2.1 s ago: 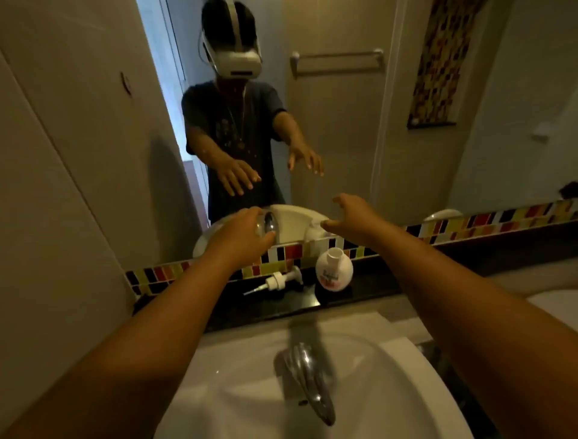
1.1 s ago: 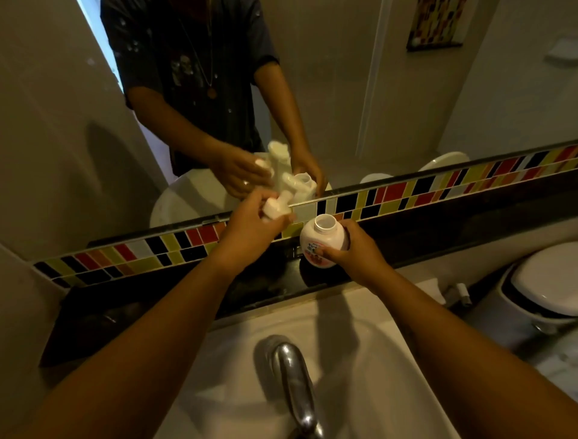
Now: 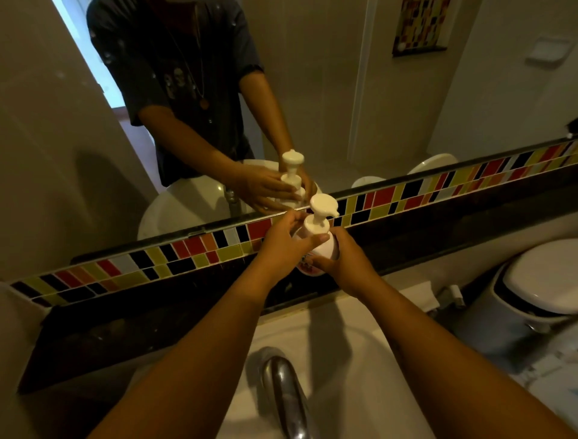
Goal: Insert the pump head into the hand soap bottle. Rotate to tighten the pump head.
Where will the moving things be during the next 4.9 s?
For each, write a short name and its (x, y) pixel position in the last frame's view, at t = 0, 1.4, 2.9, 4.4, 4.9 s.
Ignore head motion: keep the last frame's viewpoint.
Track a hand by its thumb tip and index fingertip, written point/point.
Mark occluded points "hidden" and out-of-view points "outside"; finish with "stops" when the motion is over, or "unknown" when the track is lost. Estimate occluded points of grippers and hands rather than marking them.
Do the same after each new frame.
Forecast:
left hand: (327, 234)/(312, 213) (329, 238)/(311, 209) (314, 257)/(303, 229) (311, 259)/(307, 234) (309, 260)/(305, 233)
right hand: (308, 254)/(321, 229) (309, 254)/(319, 229) (311, 252)/(315, 224) (305, 240)/(311, 211) (304, 238)/(313, 213)

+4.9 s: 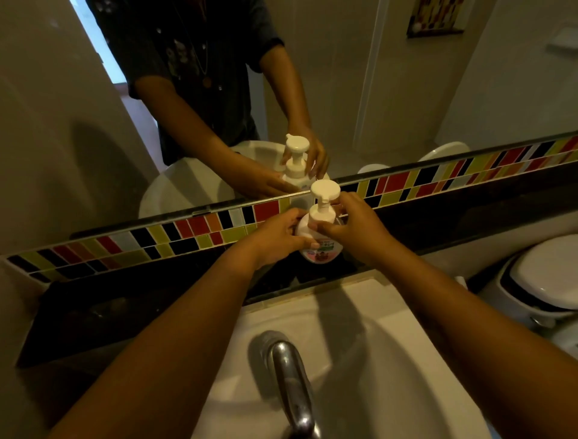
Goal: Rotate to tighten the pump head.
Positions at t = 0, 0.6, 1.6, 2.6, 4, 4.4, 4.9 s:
white pump head: (323, 201) (324, 201) (324, 203) (322, 202) (321, 201) (320, 200) (311, 203)
right hand: (314, 221)/(324, 196) (314, 221)/(321, 199) (318, 227)/(327, 203) (322, 226)/(326, 199) (309, 211)/(322, 199) (312, 203)/(326, 167) (311, 200)/(319, 175)

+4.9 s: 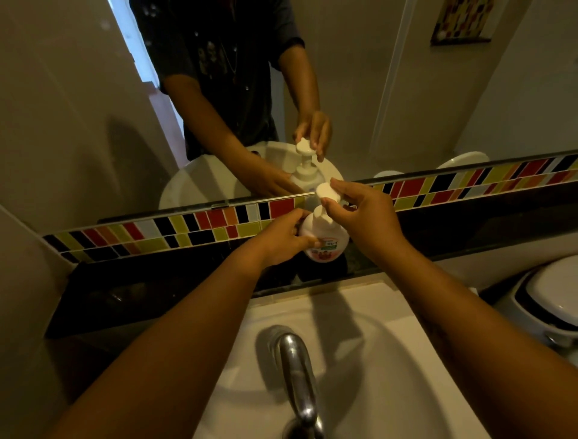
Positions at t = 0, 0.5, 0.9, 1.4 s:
white hand soap bottle: (324, 237) (283, 237) (250, 244) (251, 242)
white pump head: (326, 202) (281, 198) (247, 210) (247, 208)
left hand: (321, 243)/(317, 219) (283, 240)/(277, 212) (249, 248)/(236, 228) (228, 253)/(207, 229)
right hand: (326, 198)/(335, 175) (287, 233)/(287, 206) (253, 244)/(254, 215) (276, 239)/(289, 209)

